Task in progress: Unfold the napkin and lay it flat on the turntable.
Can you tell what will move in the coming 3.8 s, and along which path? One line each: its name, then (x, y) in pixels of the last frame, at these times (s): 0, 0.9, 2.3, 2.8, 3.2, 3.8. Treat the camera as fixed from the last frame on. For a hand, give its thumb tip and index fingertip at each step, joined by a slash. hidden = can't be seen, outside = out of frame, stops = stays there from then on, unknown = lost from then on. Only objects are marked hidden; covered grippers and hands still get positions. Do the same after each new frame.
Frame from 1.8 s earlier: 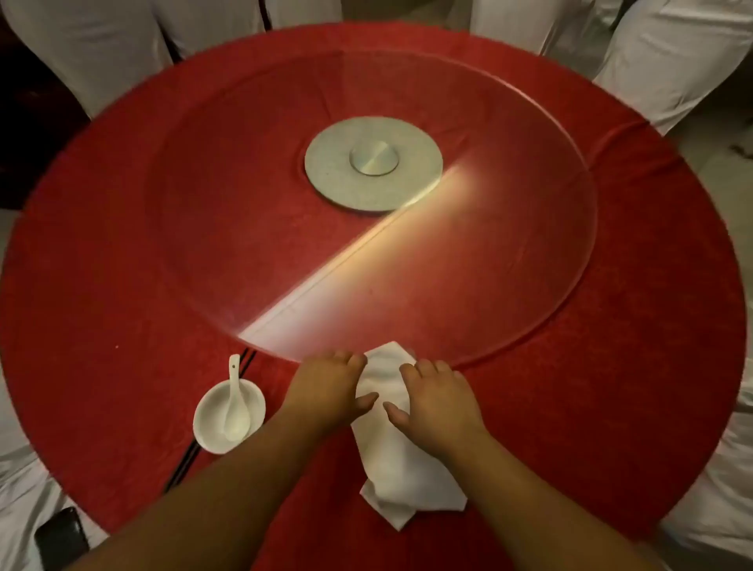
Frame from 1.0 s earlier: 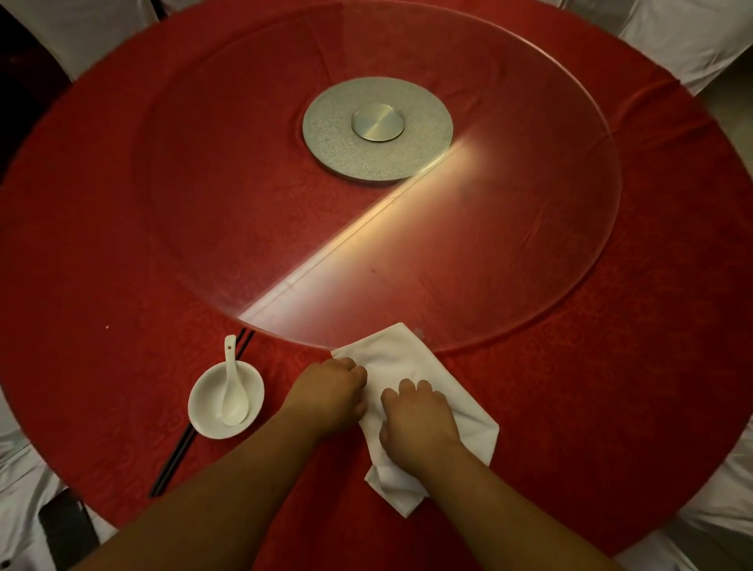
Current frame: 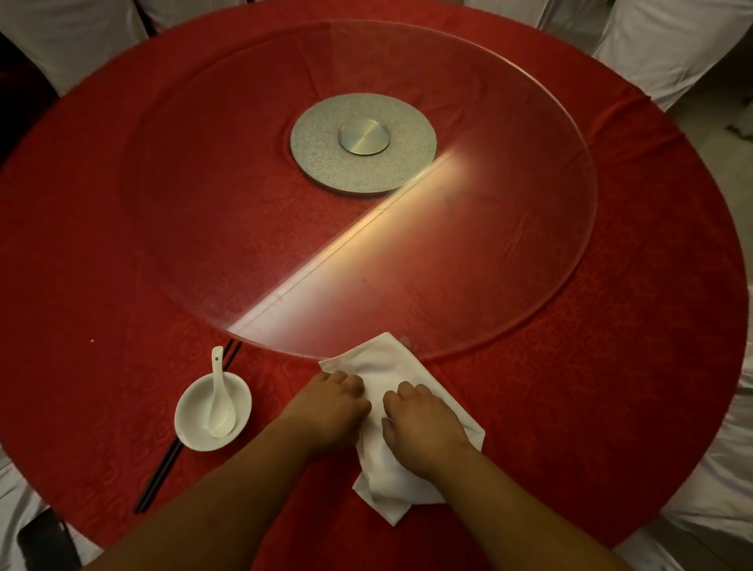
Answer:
white cloth napkin: (397, 426) (402, 219) (387, 170) (474, 183) (468, 132) (472, 179)
left hand: (358, 426)/(358, 409) outside/(452, 6) (298, 29)/(310, 44) (268, 63)/(290, 71) (279, 30)/(280, 33) (287, 58)/(279, 68)
right hand: (380, 413)/(388, 407) (391, 104)/(429, 59) (607, 110)/(580, 114) (646, 115)/(628, 105) (641, 71)/(674, 46) (671, 102)/(652, 114)

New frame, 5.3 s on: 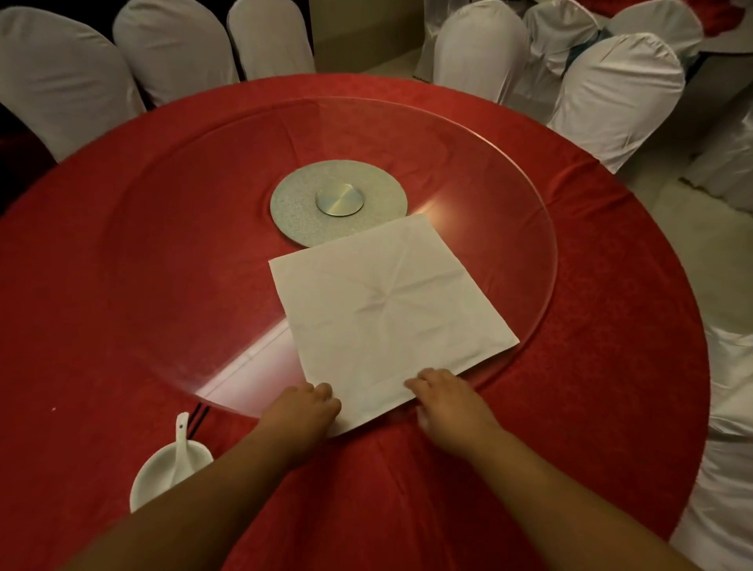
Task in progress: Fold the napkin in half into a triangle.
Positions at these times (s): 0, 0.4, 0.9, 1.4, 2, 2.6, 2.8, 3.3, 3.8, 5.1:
white cloth napkin: (386, 308) (376, 305) (375, 300) (377, 285) (399, 269) (394, 268) (389, 265) (410, 264) (394, 264) (353, 285)
left hand: (321, 422)/(327, 410) (321, 410)/(327, 398) (316, 371)/(326, 351) (332, 303)/(324, 280) (354, 303)/(346, 277) (357, 302)/(350, 280) (355, 302)/(347, 281) (341, 273)/(332, 254) (315, 267)/(298, 247) (241, 303)/(222, 301)
right hand: (422, 407)/(408, 381) (343, 433)/(335, 418) (339, 390)/(349, 393) (399, 244)/(404, 252) (422, 213)/(428, 220) (424, 212)/(435, 212) (421, 209)/(431, 206) (365, 254)/(381, 234) (442, 274)/(462, 256) (443, 279)/(463, 263)

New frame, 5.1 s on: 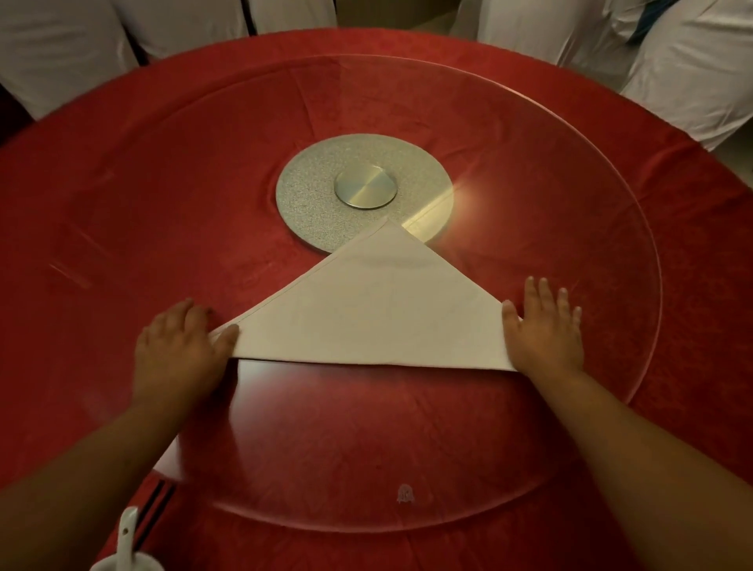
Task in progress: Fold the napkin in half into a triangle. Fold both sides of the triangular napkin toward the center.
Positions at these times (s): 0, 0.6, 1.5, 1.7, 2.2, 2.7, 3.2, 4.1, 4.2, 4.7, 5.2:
white cloth napkin: (382, 308) (380, 311) (356, 301) (349, 304) (319, 313) (320, 315) (325, 312) (326, 350) (328, 359) (338, 343) (336, 315)
left hand: (228, 330)/(204, 324) (213, 329)/(188, 314) (205, 339)/(200, 339) (202, 350)/(205, 346) (196, 350)/(199, 354) (191, 351)/(203, 353) (199, 354)/(195, 359) (238, 373)/(241, 353) (260, 367)/(267, 338) (288, 360)/(301, 343) (293, 344)/(302, 330)
right hand: (508, 304)/(535, 282) (568, 345)/(587, 362) (360, 333)/(349, 313) (294, 334)/(280, 318) (208, 353)/(202, 348) (203, 364)/(197, 352) (234, 376)/(241, 357) (293, 440)/(289, 432) (303, 464)/(297, 452) (317, 424)/(320, 416) (328, 271)/(329, 279)

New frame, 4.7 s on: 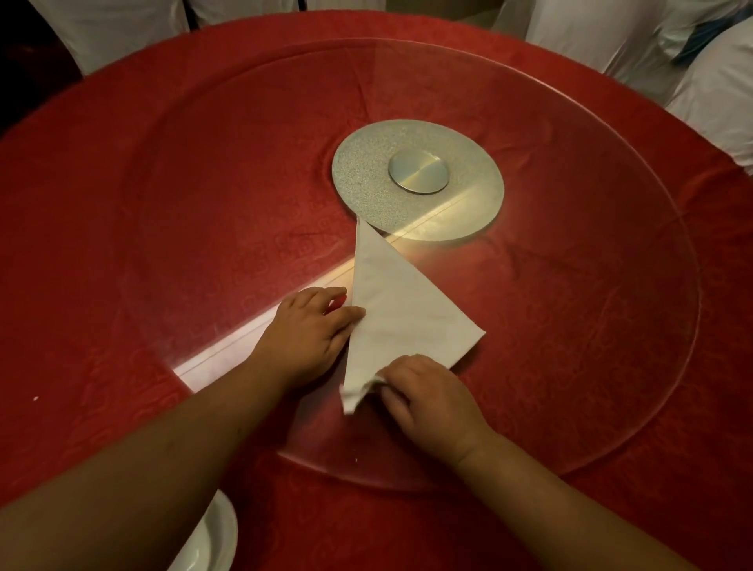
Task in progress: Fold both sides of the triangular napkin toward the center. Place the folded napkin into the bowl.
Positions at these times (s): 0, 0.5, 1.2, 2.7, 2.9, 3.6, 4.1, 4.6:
white cloth napkin: (400, 316) (395, 290) (380, 281) (373, 292) (374, 292) (388, 307) (391, 325) (382, 309)
left hand: (350, 326)/(358, 313) (353, 313)/(359, 302) (352, 317)/(360, 301) (323, 282)/(311, 257) (313, 283)/(307, 263) (341, 362)/(332, 373) (340, 341)/(354, 320) (345, 345)/(360, 322)
right hand: (381, 387)/(381, 382) (390, 247)/(391, 255) (362, 227)/(366, 230) (413, 270)/(423, 241) (417, 269)/(429, 240) (354, 374)/(354, 341) (385, 391)/(374, 374) (379, 316)/(392, 325)

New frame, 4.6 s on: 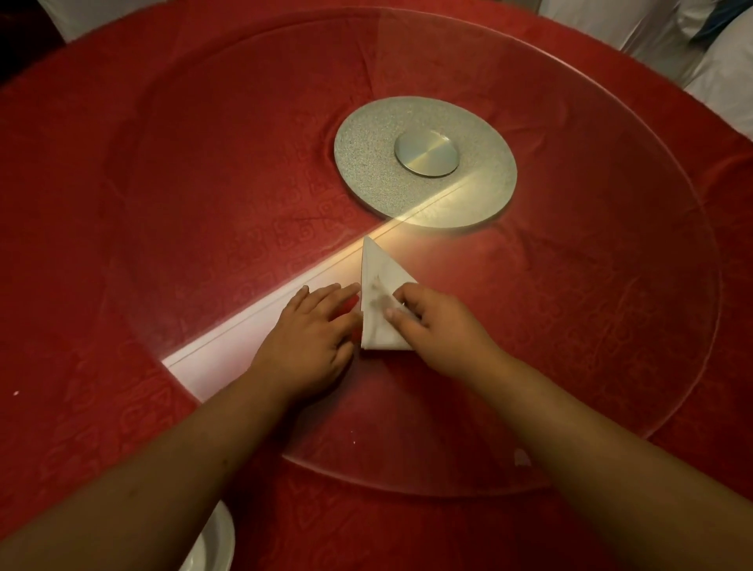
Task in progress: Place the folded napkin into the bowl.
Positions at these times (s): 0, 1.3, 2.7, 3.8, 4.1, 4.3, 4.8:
white cloth napkin: (388, 300) (380, 292) (392, 288) (410, 316) (410, 380) (395, 487) outside
left hand: (349, 338)/(364, 314) (352, 341)/(364, 313) (369, 294)/(357, 256) (373, 322)/(348, 322) (373, 405)/(352, 410) (360, 533)/(337, 561) outside
right hand: (387, 309)/(400, 318) (352, 248)/(360, 247) (426, 267)/(444, 242) (436, 269)/(456, 273) (415, 308)/(434, 319) (386, 387)/(409, 402) (272, 488)/(293, 496)

